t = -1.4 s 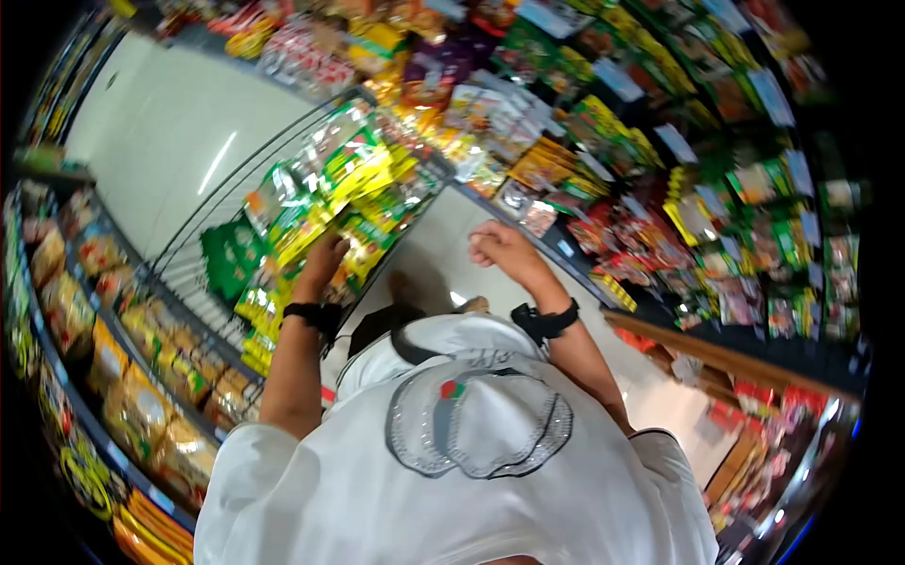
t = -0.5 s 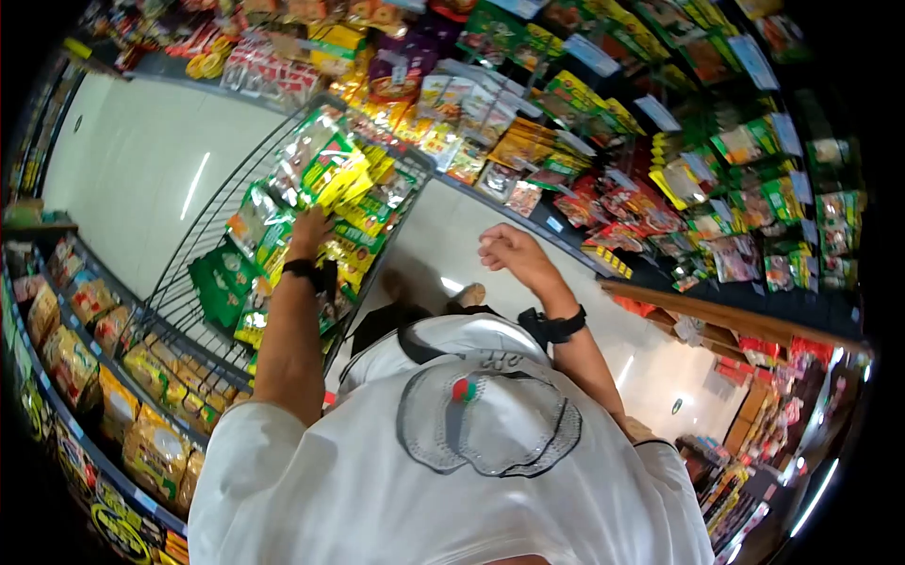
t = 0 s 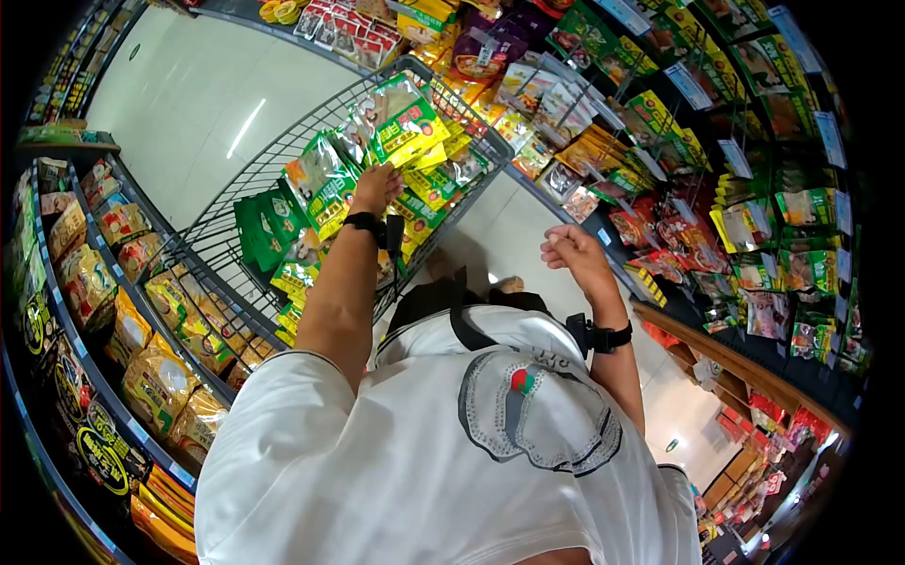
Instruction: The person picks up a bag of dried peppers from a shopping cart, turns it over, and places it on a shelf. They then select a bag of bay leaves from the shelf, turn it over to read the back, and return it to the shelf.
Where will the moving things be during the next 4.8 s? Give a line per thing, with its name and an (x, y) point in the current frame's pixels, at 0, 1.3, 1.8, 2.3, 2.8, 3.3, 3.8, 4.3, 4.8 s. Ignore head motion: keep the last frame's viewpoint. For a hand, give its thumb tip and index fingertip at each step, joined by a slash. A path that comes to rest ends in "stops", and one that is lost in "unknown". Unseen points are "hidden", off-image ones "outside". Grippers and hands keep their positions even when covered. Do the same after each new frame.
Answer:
green and yellow cinnamon and bay leaf bag with red lettering: (399, 120) (513, 230) (546, 192) (538, 194) (542, 193) (562, 202) (611, 225) (642, 245) (644, 242)
left hand: (391, 163)/(392, 168) (530, 159)/(535, 160) (529, 190)/(532, 168) (525, 191)/(532, 174) (514, 192)/(517, 183) (538, 205)/(545, 196) (597, 228)/(599, 221) (638, 251)/(639, 240) (636, 248)/(636, 237)
right hand: (555, 236)/(547, 237) (555, 208)/(558, 213) (600, 190)/(595, 198) (588, 195)/(576, 193) (594, 196)/(582, 192) (608, 218)/(597, 205) (651, 249)/(644, 230) (674, 274)/(668, 254) (673, 269)/(670, 256)

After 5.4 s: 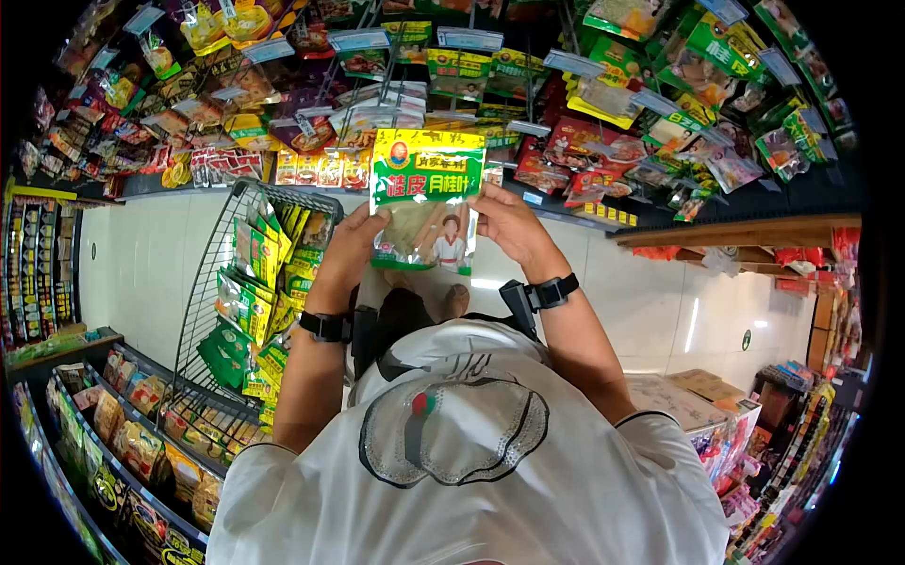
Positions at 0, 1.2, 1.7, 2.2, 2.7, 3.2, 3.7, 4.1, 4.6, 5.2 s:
green and yellow cinnamon and bay leaf bag with red lettering: (426, 201) (440, 208) (419, 185) (419, 183) (452, 207) (457, 172) (452, 145) (450, 140) (451, 123) (451, 88)
left hand: (386, 213)/(397, 202) (399, 223)/(406, 210) (413, 214)/(439, 232) (396, 218)/(426, 224) (422, 202)/(421, 212) (432, 164)/(427, 173) (427, 152)/(422, 150) (427, 144)/(423, 144) (423, 153)/(416, 143) (359, 204)/(360, 204)
right hand: (473, 198)/(462, 193) (485, 206)/(475, 199) (452, 251)/(418, 225) (474, 225)/(442, 213) (477, 200)/(471, 203) (481, 171)/(476, 174) (478, 146)/(473, 150) (475, 142)/(470, 144) (474, 127)/(473, 134) (469, 165)/(464, 173)

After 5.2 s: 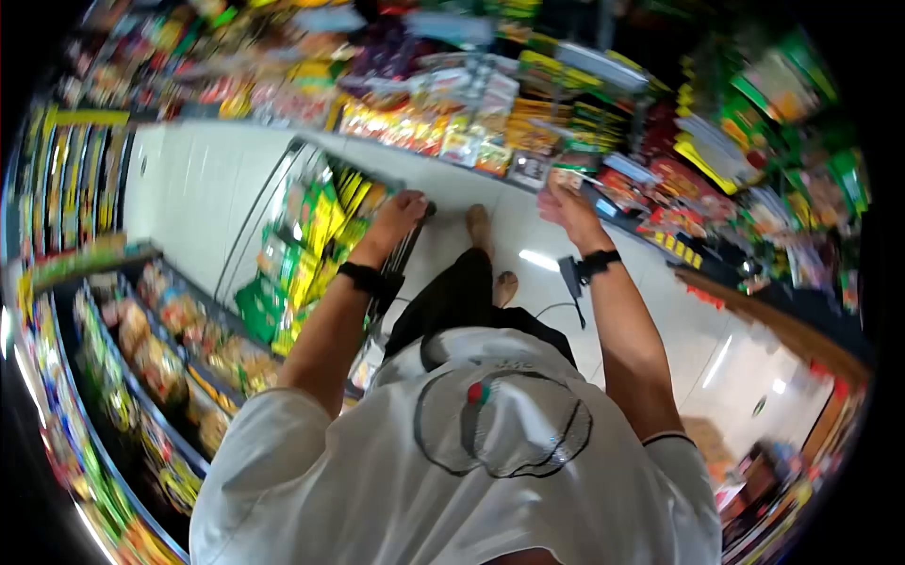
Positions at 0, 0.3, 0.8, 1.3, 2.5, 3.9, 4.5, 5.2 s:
green and yellow bay leaf bag: (284, 263) (284, 263) (284, 263) (285, 265) (265, 304) (348, 330) (405, 348) (534, 295)
left hand: (423, 204)/(425, 201) (347, 254)/(352, 254) (312, 287)/(318, 286) (309, 275)/(321, 271) (185, 314)/(186, 308) (379, 350)/(393, 295) (375, 307)/(409, 287) (514, 299)/(519, 259)
right hand: (554, 184)/(545, 188) (548, 226)/(539, 229) (506, 230)/(497, 233) (423, 217)/(421, 221) (296, 296)/(296, 237) (428, 383)/(406, 313) (503, 394)/(466, 347) (543, 284)/(534, 258)

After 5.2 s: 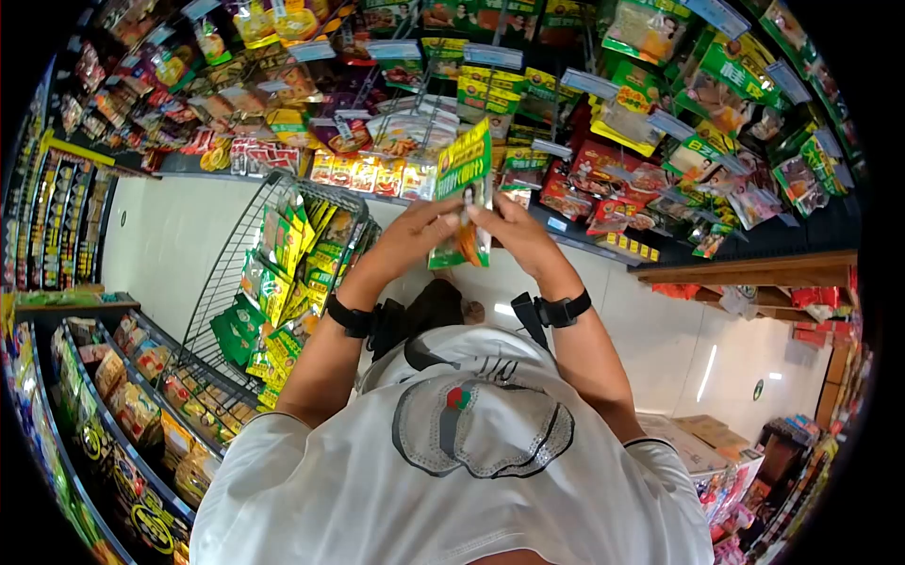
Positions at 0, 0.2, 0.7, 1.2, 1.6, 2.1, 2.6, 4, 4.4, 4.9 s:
green and yellow bay leaf bag: (462, 195) (481, 203) (480, 181) (482, 149) (481, 143) (482, 123) (481, 112) stops
green and yellow bay leaf bag: (266, 285) (266, 285) (266, 285) (266, 285) (266, 285) (266, 285) (266, 285) (259, 282) (247, 283) (202, 242)
left hand: (454, 223)/(457, 202) (462, 207)/(457, 198) (456, 175)/(458, 181) (458, 151)/(458, 152) (458, 144)/(457, 146) (447, 157)/(438, 155) (344, 217)/(346, 221) (282, 281)/(265, 294) (258, 292)/(253, 298) (191, 277)/(190, 269)
right hand: (476, 209)/(470, 205) (497, 216)/(491, 216) (496, 203)/(489, 199) (498, 175)/(495, 177) (495, 172)/(492, 173) (497, 145)/(500, 146) (492, 204)/(486, 210) (392, 211)/(391, 219) (371, 209)/(371, 217) (335, 197)/(336, 214)

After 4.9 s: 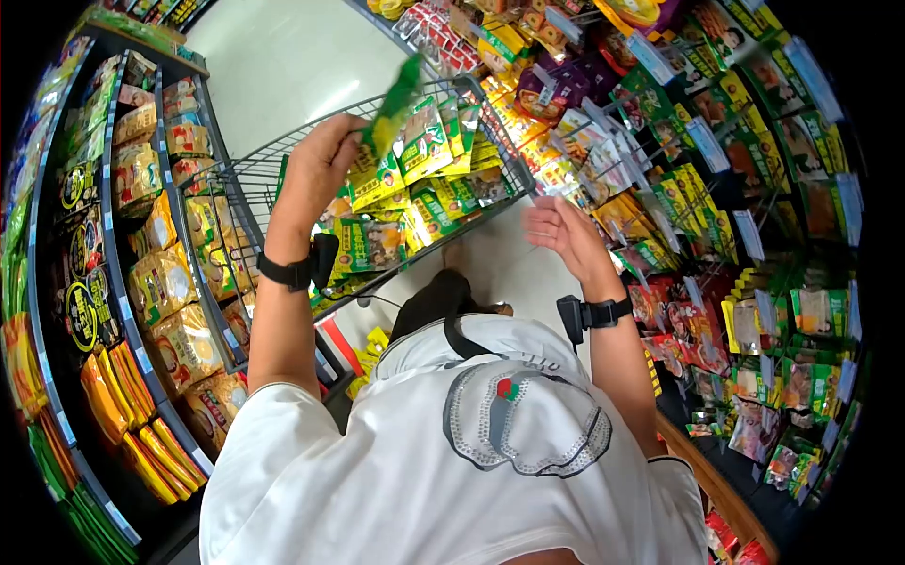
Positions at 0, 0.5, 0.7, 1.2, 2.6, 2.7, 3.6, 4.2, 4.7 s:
green and yellow bay leaf bag: (392, 107) (573, 231) (577, 294) (546, 226) (417, 249) (434, 247) (617, 285) (612, 291) (640, 254)
left hand: (354, 139)/(359, 129) (486, 209)/(505, 205) (511, 243)/(539, 248) (483, 200)/(507, 205) (436, 227)/(482, 212) (450, 224)/(500, 211) (577, 245)/(575, 249) (606, 257)/(607, 256) (629, 226)/(625, 224)
right hand: (562, 197)/(538, 202) (635, 217)/(581, 205) (622, 233)/(575, 227) (591, 242)/(589, 224) (462, 311)/(449, 288) (477, 314)/(463, 290) (643, 331)/(631, 305) (621, 306)/(613, 299) (642, 279)/(638, 275)

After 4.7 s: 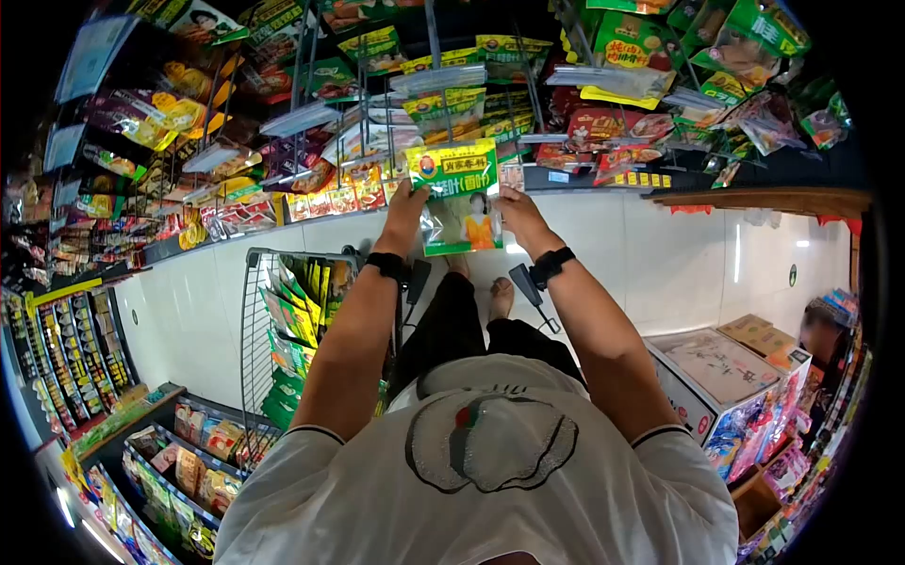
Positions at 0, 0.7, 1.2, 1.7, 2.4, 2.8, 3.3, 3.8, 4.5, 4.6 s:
green and yellow bay leaf bag: (457, 196) (452, 168) (451, 153) (438, 117) stops
green and yellow bay leaf bag: (293, 357) (293, 357) (293, 357) (293, 357) (293, 357) (294, 355) (300, 353) (287, 357) (310, 359) (324, 339)
left hand: (427, 188)/(426, 187) (423, 164)/(423, 169) (420, 153)/(419, 147) (430, 177)/(424, 175) (316, 362)/(320, 359) (310, 361)/(306, 370) (305, 344)/(297, 368) (294, 368)/(293, 375) (261, 406)/(262, 388) (261, 386)/(274, 369)
right hand: (492, 199)/(488, 199) (488, 174)/(488, 177) (496, 162)/(496, 157) (504, 214)/(497, 210) (457, 280)/(450, 283) (386, 304)/(386, 307) (349, 315)/(351, 318) (349, 315)/(352, 319) (338, 383)/(294, 365) (349, 357)/(335, 340)

